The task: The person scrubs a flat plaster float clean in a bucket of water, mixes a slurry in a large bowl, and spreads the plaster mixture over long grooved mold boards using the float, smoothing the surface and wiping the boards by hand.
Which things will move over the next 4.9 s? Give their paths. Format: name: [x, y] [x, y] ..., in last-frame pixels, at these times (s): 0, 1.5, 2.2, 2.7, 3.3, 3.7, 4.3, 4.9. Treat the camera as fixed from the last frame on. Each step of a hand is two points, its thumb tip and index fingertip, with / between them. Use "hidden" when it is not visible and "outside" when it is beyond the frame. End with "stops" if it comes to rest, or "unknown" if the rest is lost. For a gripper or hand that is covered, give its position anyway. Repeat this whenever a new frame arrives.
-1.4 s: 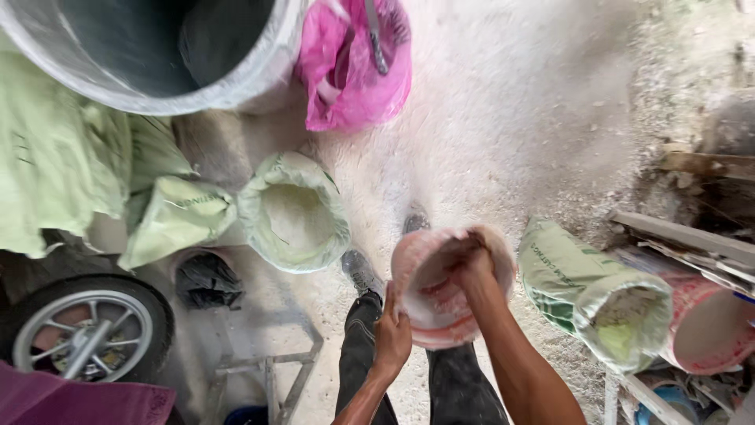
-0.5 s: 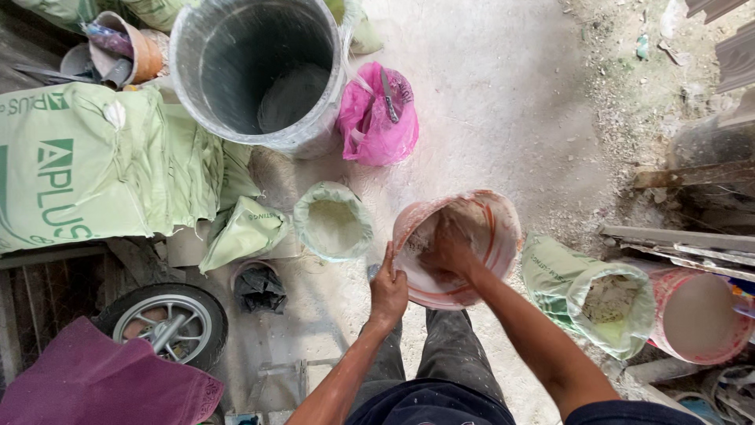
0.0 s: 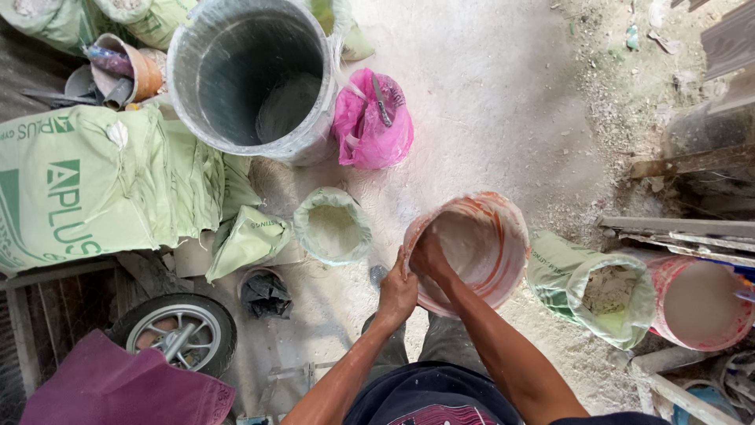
orange plaster-coated bucket: [465, 254] outside outside outside outside outside outside outside
left hand: [409, 275]/[399, 245] outside outside outside outside outside outside outside
right hand: [401, 239]/[410, 228] outside/[644, 421] outside outside outside outside outside outside

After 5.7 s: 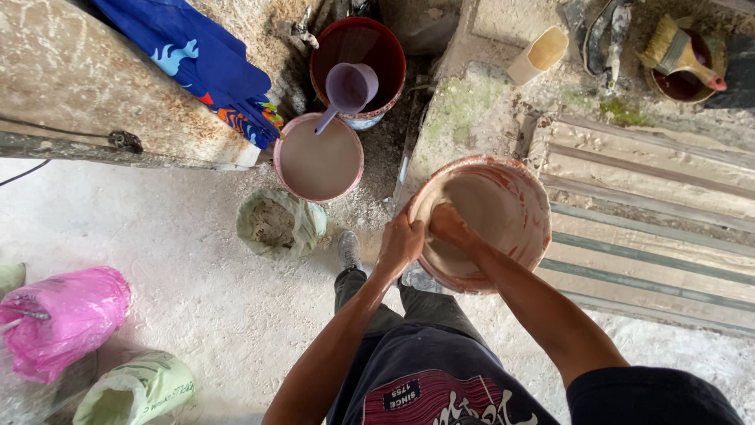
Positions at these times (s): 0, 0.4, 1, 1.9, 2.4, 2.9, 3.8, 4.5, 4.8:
orange plaster-coated bucket: [479, 224] [483, 229] [488, 222] [496, 234] [490, 228] [499, 229] [492, 191] [500, 108] [532, 109]
left hand: [416, 223]/[415, 196] [441, 194]/[422, 165] [439, 192]/[443, 178] [443, 189]/[451, 183] [447, 195]/[443, 186] [452, 190]/[450, 179] [456, 200]/[450, 211] [514, 135]/[518, 134] [544, 140]/[546, 143]
right hand: [419, 213]/[420, 211] [478, 246]/[478, 246] [464, 210]/[467, 210] [472, 258]/[469, 257] [444, 238]/[444, 238] [440, 232]/[440, 230] [533, 181]/[536, 181] [517, 82]/[516, 82] [550, 78]/[555, 79]

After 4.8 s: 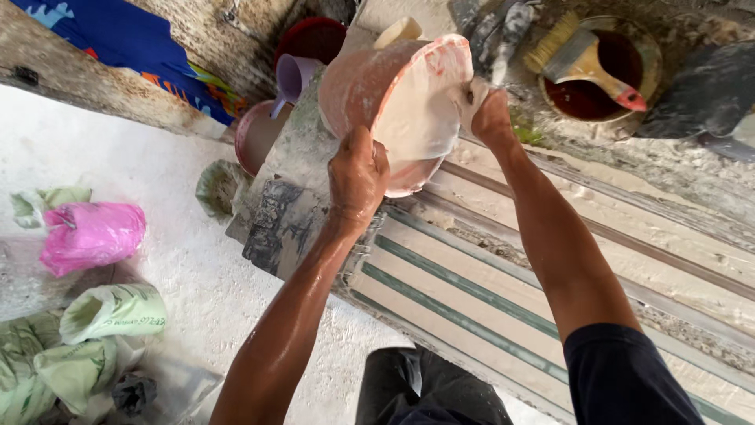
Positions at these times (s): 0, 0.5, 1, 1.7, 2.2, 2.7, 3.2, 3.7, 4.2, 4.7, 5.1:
orange plaster-coated bucket: [395, 112] [557, 160] outside outside outside outside hidden outside outside outside outside
left hand: [374, 141]/[368, 144] [554, 207]/[553, 206] outside outside outside outside unknown
right hand: [448, 87]/[461, 90] [603, 131]/[611, 134] outside outside outside outside outside outside outside outside outside

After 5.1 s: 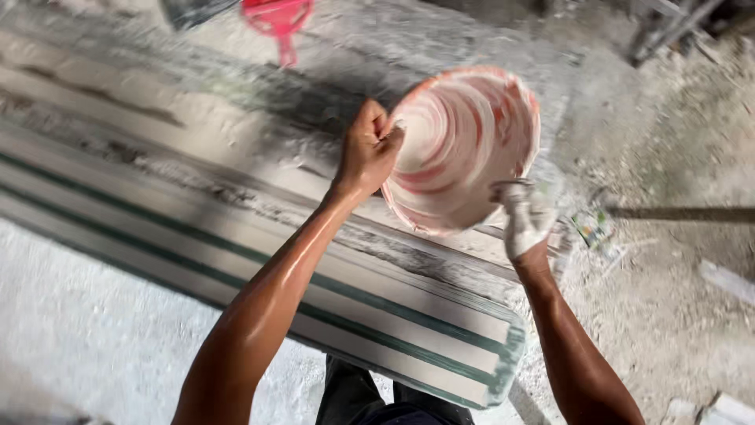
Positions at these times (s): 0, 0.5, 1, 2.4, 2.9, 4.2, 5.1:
orange plaster-coated bucket: [460, 150] [496, 152] [494, 171] [486, 152] [153, 103] outside outside
left hand: [400, 125]/[382, 127] [477, 103]/[486, 85] [487, 127]/[501, 105] [512, 113]/[528, 93] [117, 121]/[123, 109] outside outside
right hand: [517, 188]/[496, 195] [417, 142]/[416, 139] [400, 155]/[399, 155] [452, 122]/[450, 127] [387, 111]/[385, 118] outside outside

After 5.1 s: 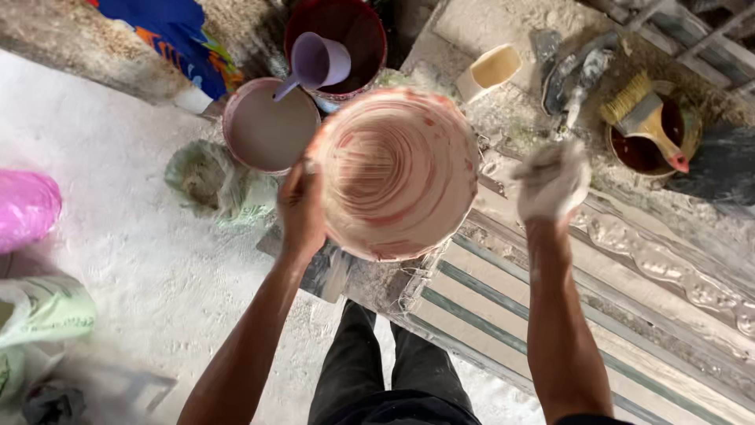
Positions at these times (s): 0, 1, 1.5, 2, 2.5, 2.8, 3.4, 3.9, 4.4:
orange plaster-coated bucket: [393, 174] [417, 186] [417, 194] [410, 170] [348, 160] [354, 161] [342, 153] stops
dark flat plaster scraper: [724, 162] [724, 162] [724, 162] [724, 162] [724, 162] [724, 162] [724, 162] [754, 167] [572, 222]
left hand: [317, 170]/[325, 169] [403, 149]/[412, 134] [418, 165]/[428, 146] [368, 146]/[373, 148] [271, 178]/[275, 161] [276, 181]/[282, 163] [257, 224]/[274, 223] [513, 318]/[516, 294] [520, 251]/[512, 226]
right hand: [575, 154]/[531, 159] [341, 160]/[339, 139] [397, 173]/[392, 149] [394, 178]/[381, 178] [507, 141]/[514, 146] [535, 150]/[522, 146] [653, 222]/[636, 207] [750, 212]/[754, 201] [565, 207]/[565, 180]

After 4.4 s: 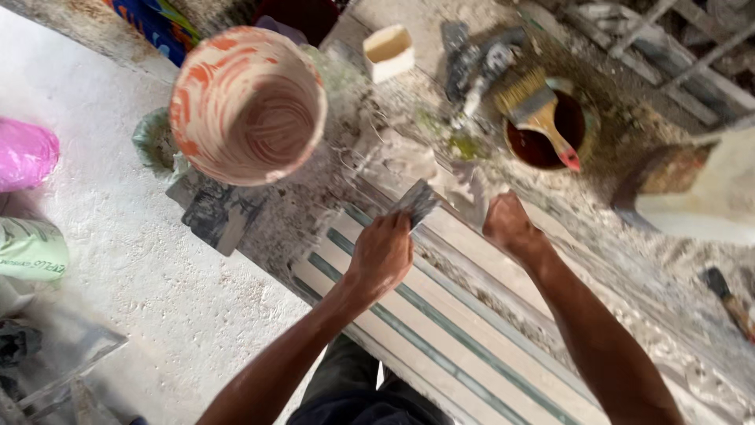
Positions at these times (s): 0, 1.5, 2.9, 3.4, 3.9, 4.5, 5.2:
dark flat plaster scraper: [436, 203] [418, 172] [482, 217] [570, 287] [670, 354] outside outside
left hand: [411, 237]/[407, 212] [444, 178]/[421, 150] [498, 223]/[487, 210] [600, 299]/[580, 284] [733, 386]/[693, 367] outside outside
right hand: [452, 196]/[455, 170] [427, 198]/[425, 176] [473, 224]/[472, 213] [558, 282]/[559, 267] [652, 341]/[648, 333] outside/[744, 415] outside

